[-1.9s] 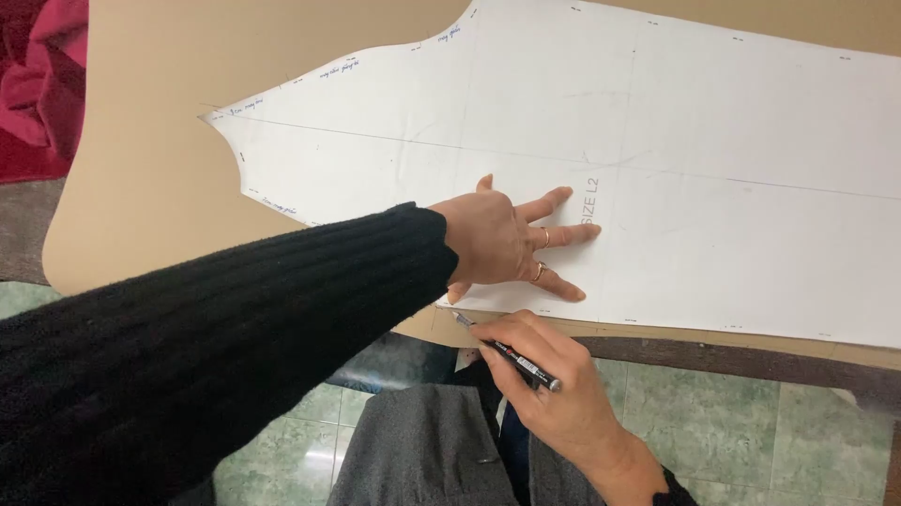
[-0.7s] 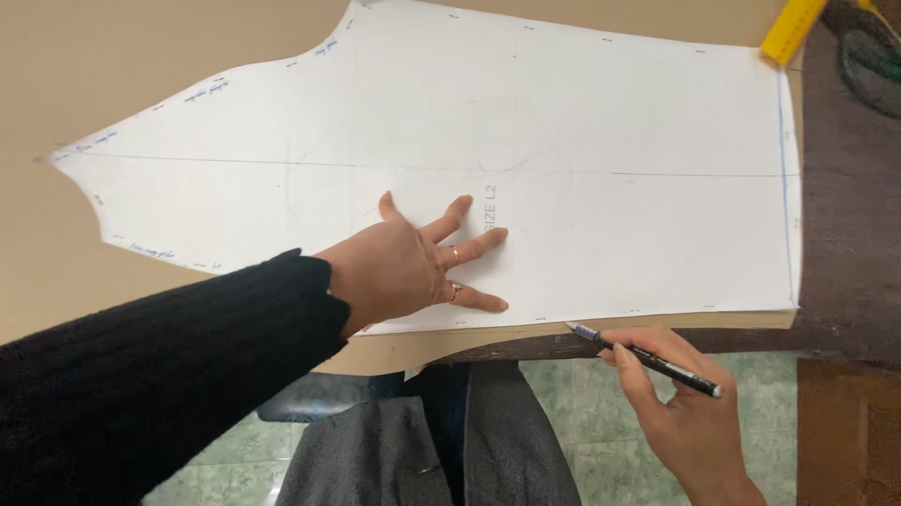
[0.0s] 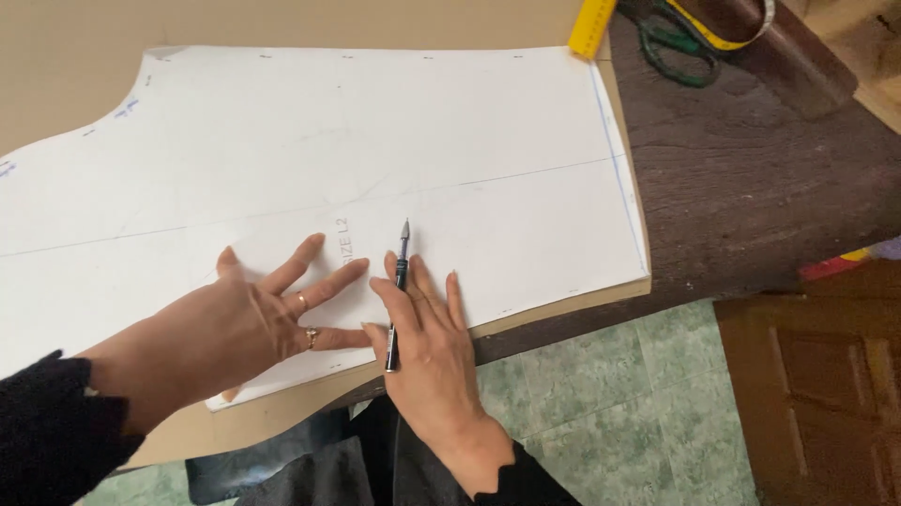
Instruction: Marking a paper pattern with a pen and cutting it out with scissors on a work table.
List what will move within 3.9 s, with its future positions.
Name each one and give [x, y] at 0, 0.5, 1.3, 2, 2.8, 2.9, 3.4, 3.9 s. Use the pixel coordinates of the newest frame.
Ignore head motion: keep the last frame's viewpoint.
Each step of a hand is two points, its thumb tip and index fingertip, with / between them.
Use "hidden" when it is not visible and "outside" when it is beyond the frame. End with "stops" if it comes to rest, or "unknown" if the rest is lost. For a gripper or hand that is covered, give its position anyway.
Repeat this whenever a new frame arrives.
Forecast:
black pen: [398, 295] [553, 279] [552, 277] [553, 374] [532, 362] [568, 344] [668, 311] [717, 299]
left hand: [222, 396]/[371, 334] [248, 462]/[377, 345] [385, 340]/[468, 312] [405, 297]/[525, 304] [402, 330]/[531, 304] [400, 330]/[531, 303] [415, 282]/[530, 301] [415, 293]/[531, 303]
right hand: [372, 324]/[378, 283] [499, 308]/[529, 269] [496, 305]/[527, 265] [534, 368]/[515, 356] [511, 353]/[500, 346] [551, 338]/[538, 333] [652, 306]/[638, 300] [703, 296]/[683, 268]

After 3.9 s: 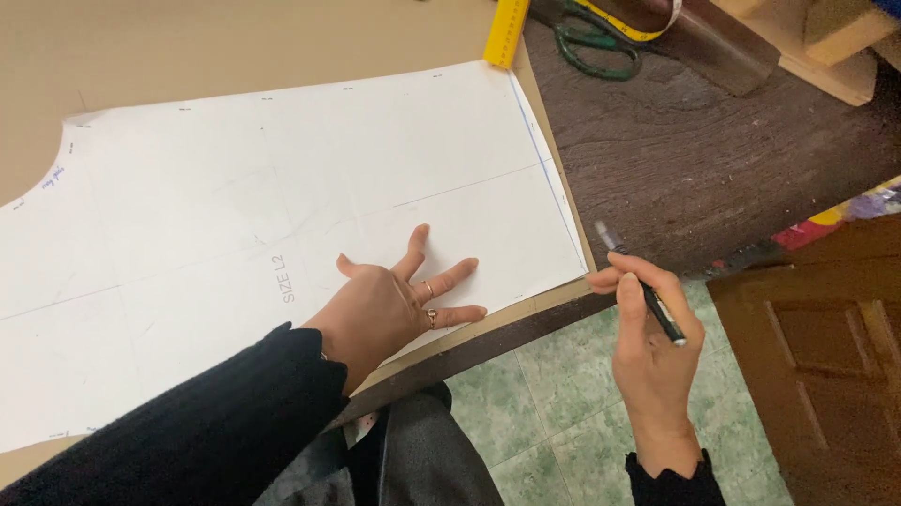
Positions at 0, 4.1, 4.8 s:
black pen: [642, 287] outside outside
white paper sleeve pattern: [265, 246] outside outside
right hand: [626, 286]/[609, 261] outside outside

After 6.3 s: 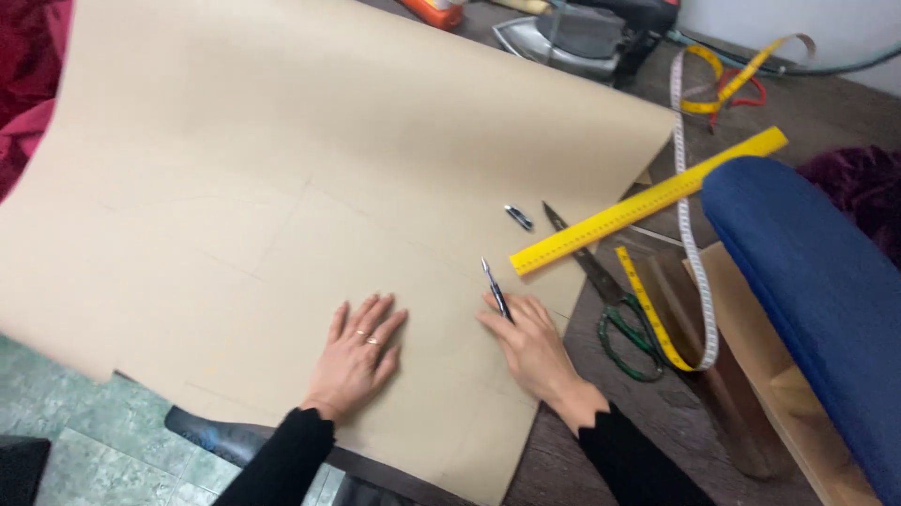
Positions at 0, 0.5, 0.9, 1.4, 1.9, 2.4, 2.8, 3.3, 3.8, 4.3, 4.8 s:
black pen: [497, 292] [436, 188] [418, 231] [383, 268] [442, 250] [466, 311] [470, 314] [542, 340] [637, 241] [569, 233] [628, 257]
black pen cap: [518, 216] [518, 216] [518, 216] [518, 216] [515, 217] [502, 242] [490, 278] [550, 330] [651, 226] [583, 223] [644, 250]
yellow ruler: [649, 201] [649, 201] [649, 201] [649, 201] [649, 201] [649, 201] [649, 201] [649, 201] [649, 201] [636, 208] [707, 197]
blue padded sleeve board: [824, 295] [824, 295] [824, 295] [824, 295] [824, 295] [824, 295] [824, 295] [824, 295] [857, 362] outside outside
dark wooden block: [711, 365] [711, 365] [711, 365] [711, 365] [711, 365] [711, 365] [711, 365] [711, 365] [711, 365] [711, 365] [677, 339]
left hand: [398, 352]/[406, 314] [401, 351]/[407, 315] [396, 353]/[404, 316] [403, 300]/[396, 266] [428, 288]/[435, 263] [452, 339]/[460, 318] [455, 346]/[464, 322] [531, 356]/[538, 351] [623, 267]/[618, 282] [564, 253]/[543, 241] [607, 278]/[594, 248]
right hand: [499, 331]/[480, 318] [440, 227]/[430, 214] [528, 251]/[525, 226] [635, 345]/[640, 305] [528, 236]/[520, 217] [501, 246]/[494, 225] [487, 275]/[476, 268] [556, 305]/[533, 306] [841, 372]/[744, 326] outside [686, 397]/[712, 356]

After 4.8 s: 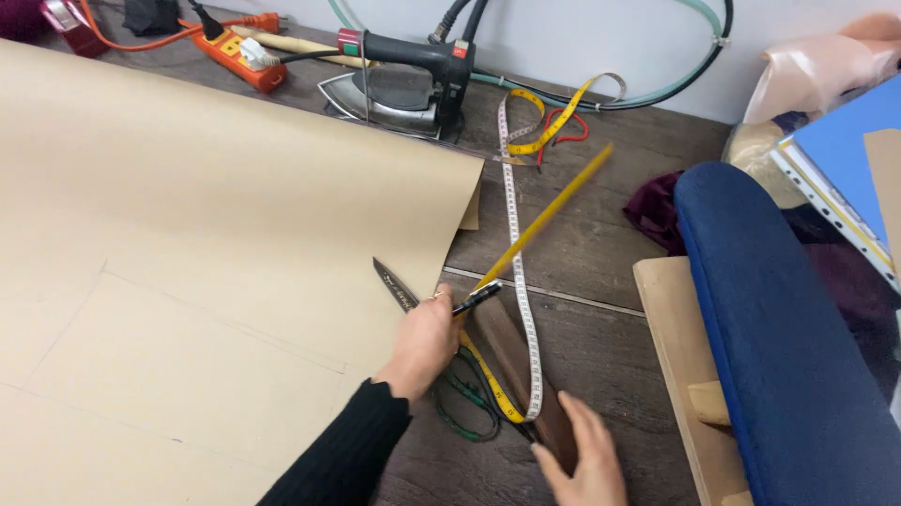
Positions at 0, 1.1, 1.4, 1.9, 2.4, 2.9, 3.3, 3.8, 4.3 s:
black pen: [474, 298] [586, 346] stops
black pen cap: [489, 290] [598, 321] stops
large brown paper sheet: [176, 274] [176, 274] [176, 274] [223, 276] [164, 308] [108, 402] stops
green-handled scissors: [453, 372] [455, 340] [460, 330] [470, 316] [469, 308] [487, 437] [514, 471] [464, 481] [460, 474]
yellow ruler: [532, 232] [549, 260] stops
dark wooden block: [524, 379] [644, 359] stops
left hand: [459, 322]/[444, 291] outside/[245, 479] outside [378, 474]/[375, 437] [340, 470]/[334, 477] [305, 447]/[281, 391] [282, 416]/[272, 378] [280, 412]/[271, 374] [279, 409]/[270, 371]
right hand: [541, 440]/[565, 390] [480, 381]/[471, 330] [487, 371]/[480, 315] [490, 360]/[502, 313] [491, 330]/[499, 296] [550, 505]/[520, 420] [581, 496]/[547, 455] outside/[508, 469] [512, 477]/[485, 462]

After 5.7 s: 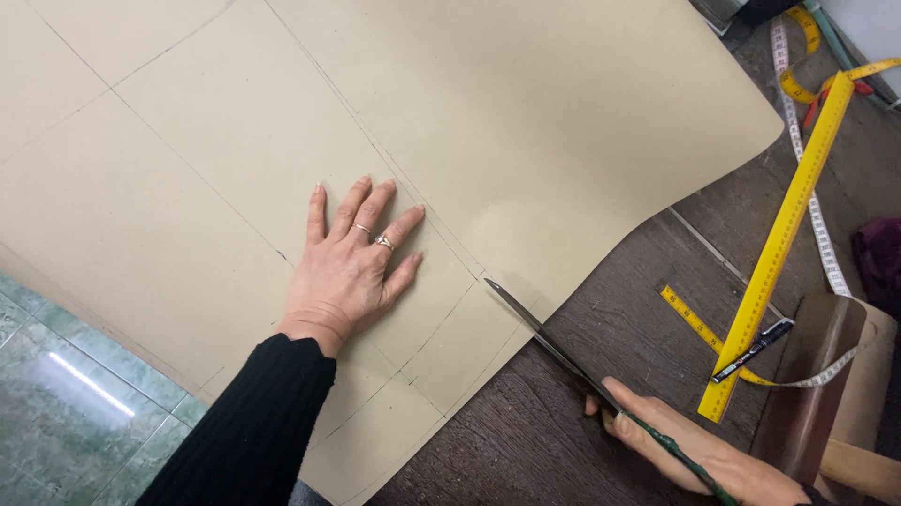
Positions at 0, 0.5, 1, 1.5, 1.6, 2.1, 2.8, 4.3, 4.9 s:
green-handled scissors: [602, 394] [595, 392] [597, 397] [597, 397] [596, 396] [596, 398] [576, 370] [570, 374] [543, 353]
right hand: [620, 429]/[594, 392] [621, 434]/[591, 384] [602, 423]/[590, 428] [594, 418]/[592, 431] [594, 420]/[577, 404] [600, 432]/[583, 384] [577, 373]/[570, 420] [580, 464]/[554, 381] [528, 367]/[524, 397]

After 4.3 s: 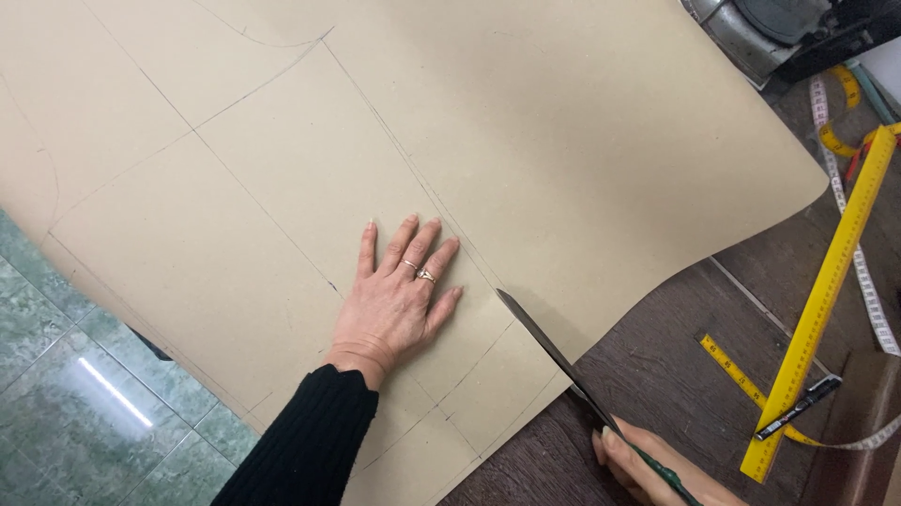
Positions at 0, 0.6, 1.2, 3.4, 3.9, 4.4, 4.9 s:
large brown paper sheet: [373, 162] [373, 162] [373, 162] [333, 128] [358, 178] stops
green-handled scissors: [602, 416] [573, 392] [573, 396] [562, 370] [586, 403] [577, 390] [577, 395]
left hand: [460, 291]/[454, 240] [454, 297]/[448, 244] [454, 298]/[448, 244] [448, 329]/[451, 277] [423, 327]/[403, 236] [422, 307]/[417, 233] [422, 307]/[417, 234]
right hand: outside/[586, 423] [559, 406]/[553, 436] [552, 405]/[555, 442] [586, 406]/[581, 393] [586, 419]/[584, 409] [605, 467]/[573, 394] [564, 408]/[555, 431]

